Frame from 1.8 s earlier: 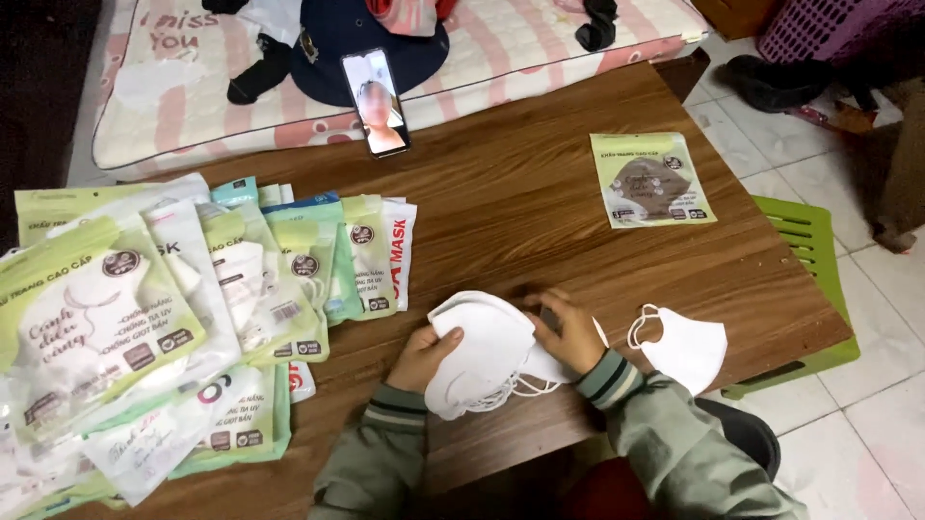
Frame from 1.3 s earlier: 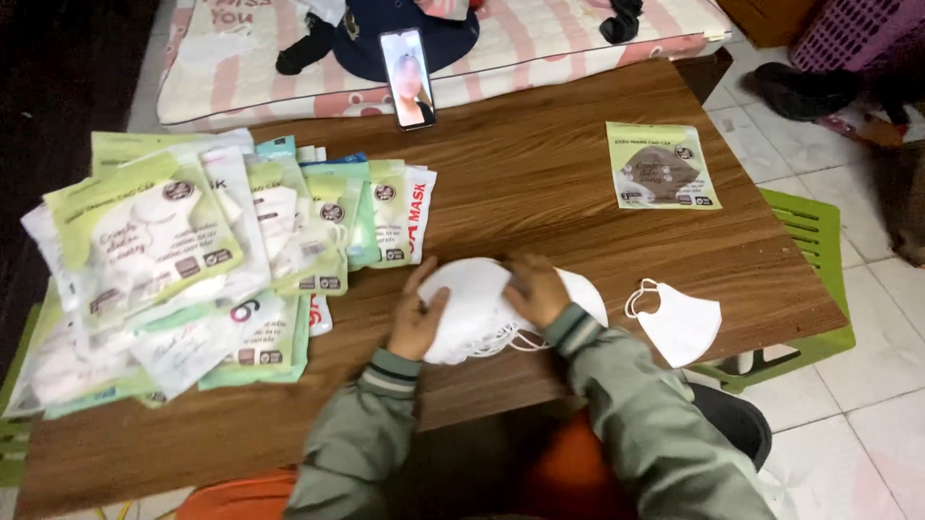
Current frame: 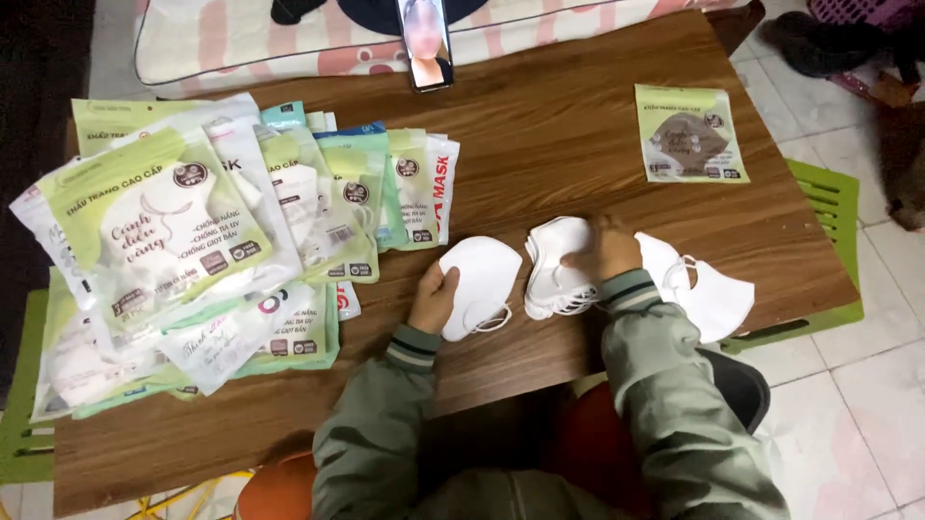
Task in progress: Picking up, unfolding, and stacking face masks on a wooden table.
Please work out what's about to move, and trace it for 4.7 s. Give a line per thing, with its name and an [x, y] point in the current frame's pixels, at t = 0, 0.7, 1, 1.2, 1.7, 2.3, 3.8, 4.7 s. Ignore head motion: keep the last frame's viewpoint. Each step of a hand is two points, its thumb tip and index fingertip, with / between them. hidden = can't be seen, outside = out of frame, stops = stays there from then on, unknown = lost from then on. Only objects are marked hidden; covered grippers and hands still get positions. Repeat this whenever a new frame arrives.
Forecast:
stack of white face masks: [561, 266] [581, 237] stops
stack of white face masks: [477, 286] [466, 292] [463, 293] [471, 294] [481, 300] [466, 290] [482, 301] [460, 298]
white face mask: hidden [528, 298] [516, 289] [507, 293] [499, 294] [504, 307] [484, 301] hidden
white face mask: hidden hidden hidden hidden hidden hidden [561, 263] [516, 296]
left hand: [453, 266]/[459, 257] [440, 275]/[448, 275] [441, 279]/[449, 280] [449, 283]/[457, 283] [461, 280]/[470, 279] [446, 278]/[455, 279] [464, 289]/[475, 276] [457, 279]/[466, 274]
right hand: [563, 261]/[591, 224] [546, 262]/[544, 255] [520, 269]/[512, 264] [517, 273]/[510, 265] [502, 283]/[502, 267] [515, 277]/[515, 274] [559, 254]/[590, 215] [529, 250]/[530, 235]

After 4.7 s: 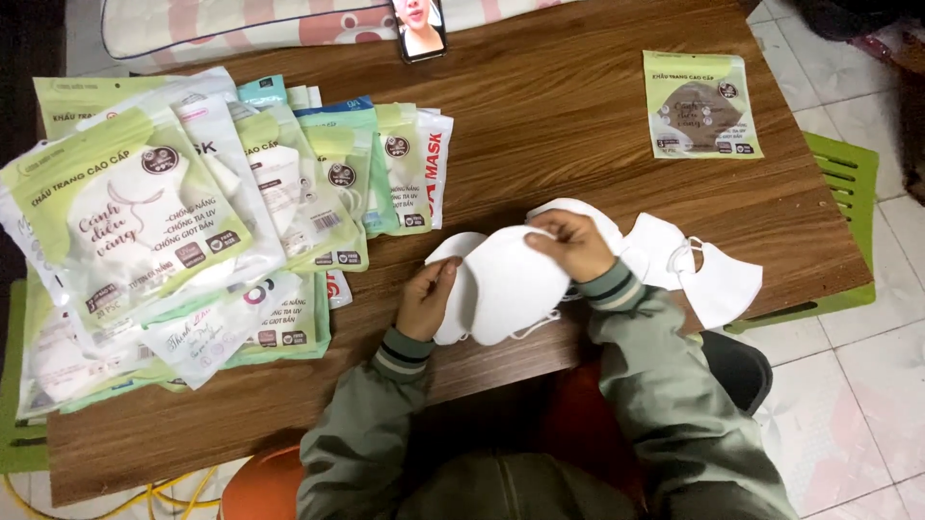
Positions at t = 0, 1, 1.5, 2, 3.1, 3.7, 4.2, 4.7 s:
stack of white face masks: [454, 286] [453, 284] [473, 289] [469, 289] [469, 288] [470, 292] [462, 294] [475, 293]
white face mask: [513, 283] [511, 272] [476, 289] [470, 289] hidden hidden hidden hidden
white face mask: hidden hidden hidden hidden hidden [557, 248] [498, 283] [479, 292]
left hand: [451, 266]/[460, 260] [419, 255]/[443, 268] [449, 270]/[450, 254] [452, 278]/[450, 256] [436, 266]/[444, 270] [439, 269]/[446, 269] [435, 271]/[445, 271] [447, 267]/[457, 270]
right hand: [526, 234]/[528, 218] [526, 225]/[531, 217] [526, 227]/[534, 212] [564, 239]/[592, 206] [532, 222]/[540, 202] [571, 216]/[579, 203] [508, 244]/[511, 234] [501, 242]/[506, 225]

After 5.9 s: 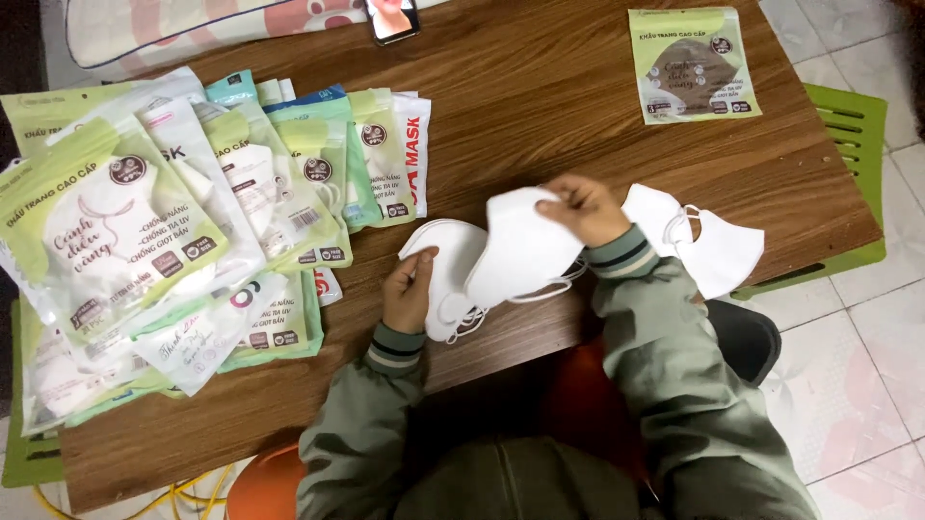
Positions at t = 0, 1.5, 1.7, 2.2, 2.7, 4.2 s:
stack of white face masks: [448, 277] [461, 285] [459, 282] [465, 285] [464, 305] [475, 260]
white face mask: [523, 246] [463, 284] [460, 281] hidden hidden hidden
white face mask: hidden [549, 234] [541, 235] [487, 289] [467, 305] [478, 260]
left hand: [424, 254]/[434, 247] [441, 270]/[447, 256] [437, 262]/[440, 253] [421, 262]/[451, 269] [448, 258]/[458, 267] [448, 232]/[457, 233]
right hand: [534, 203]/[536, 193] [560, 199]/[568, 182] [550, 194]/[557, 185] [482, 250]/[485, 244] [464, 293]/[448, 257] [545, 214]/[573, 172]

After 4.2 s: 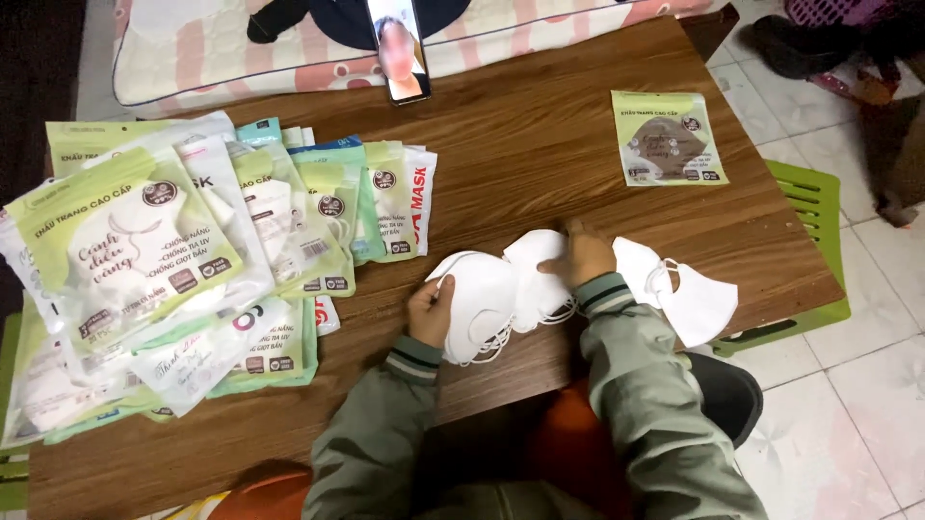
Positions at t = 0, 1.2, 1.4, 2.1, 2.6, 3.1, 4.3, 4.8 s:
stack of white face masks: [538, 277] [583, 233] [577, 234] [590, 227] [590, 227] [590, 227] [571, 263] [570, 274]
stack of white face masks: [474, 305] [486, 288] [489, 285] [481, 285] [482, 281] [492, 287] [500, 287] [500, 288]
white face mask: [477, 305] [488, 288] [492, 285] hidden hidden hidden hidden hidden
white face mask: hidden hidden [584, 229] [511, 280] [483, 278] [493, 284] hidden hidden
left hand: [449, 276]/[457, 278] [461, 258]/[467, 260] [466, 257]/[471, 257] [452, 255]/[463, 246] [449, 254]/[460, 262] [464, 259]/[473, 262] stops
right hand: [541, 264]/[568, 228] [618, 213]/[628, 197] [618, 211]/[623, 191] [533, 230]/[526, 228] [502, 233]/[498, 236] [571, 232]/[622, 197] [592, 232]/[608, 217] [593, 233]/[610, 222]

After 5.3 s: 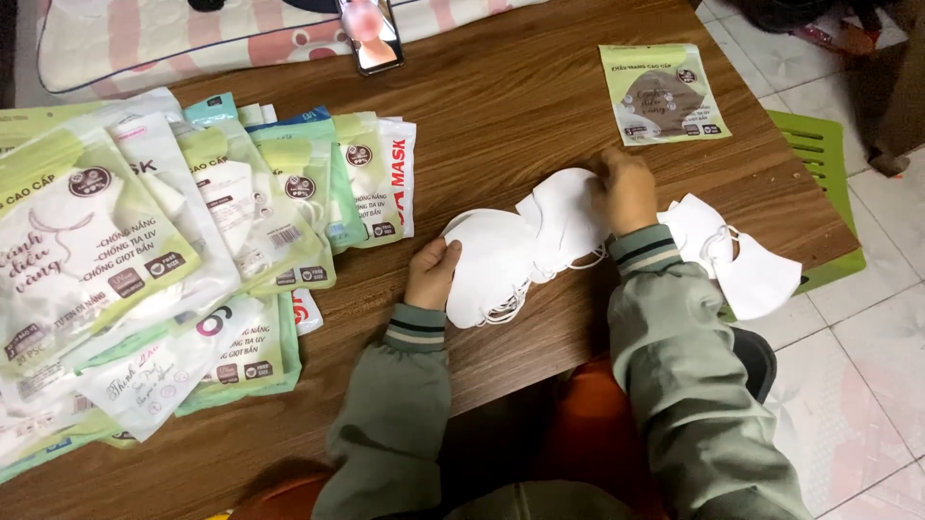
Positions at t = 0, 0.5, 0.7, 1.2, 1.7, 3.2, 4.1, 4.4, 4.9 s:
stack of white face masks: [486, 266] [473, 268] [483, 268] [486, 266] [484, 264] [489, 270] [510, 272] [504, 273] [506, 280]
white face mask: [568, 217] [531, 240] [502, 257] [488, 259] [478, 252] hidden hidden hidden hidden
white face mask: hidden hidden hidden hidden [559, 224] [498, 251] [495, 270] [493, 269] hidden
white face mask: hidden hidden hidden hidden hidden [566, 200] [554, 220] [571, 204] [497, 240]
left hand: [459, 240]/[463, 242] [454, 240]/[461, 238] [456, 238]/[465, 237] [446, 236]/[454, 234] [446, 241]/[439, 213] [448, 239]/[459, 242] [470, 243]/[471, 252] [461, 243]/[467, 251] [452, 234]/[468, 242]
right hand: [592, 182]/[595, 168] [558, 192]/[562, 182] [522, 207]/[520, 201] [551, 190]/[559, 182] [565, 209]/[602, 184] [509, 228]/[510, 214] [563, 203]/[589, 187] [579, 182]/[594, 166] [511, 204]/[509, 185]

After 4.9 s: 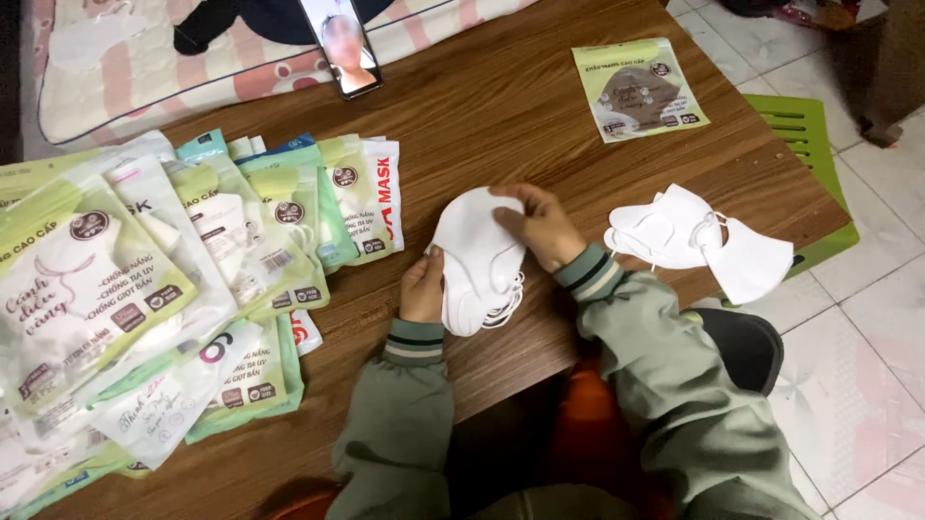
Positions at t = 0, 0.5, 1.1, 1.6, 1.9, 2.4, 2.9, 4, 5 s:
stack of white face masks: [480, 285] [468, 274] [466, 276] [520, 237] [541, 224] stops
white face mask: [480, 246] [471, 270] [401, 270] [446, 265] [459, 270] [464, 274] [455, 273] hidden hidden
white face mask: hidden hidden hidden hidden hidden [551, 217] [509, 215] [472, 273] [462, 273]
left hand: [437, 244]/[454, 251] [442, 246]/[450, 251] [371, 256]/[390, 231] [412, 255]/[414, 237] [424, 256]/[425, 244] [435, 261]/[439, 241] [423, 251]/[434, 245] stops
right hand: [489, 209]/[486, 191] [486, 249]/[484, 226] [452, 269]/[452, 239] [504, 257]/[506, 206] [530, 240]/[560, 166] [556, 203]/[568, 167] [529, 199]/[529, 189] [539, 212]/[575, 164] [564, 172]/[573, 164]

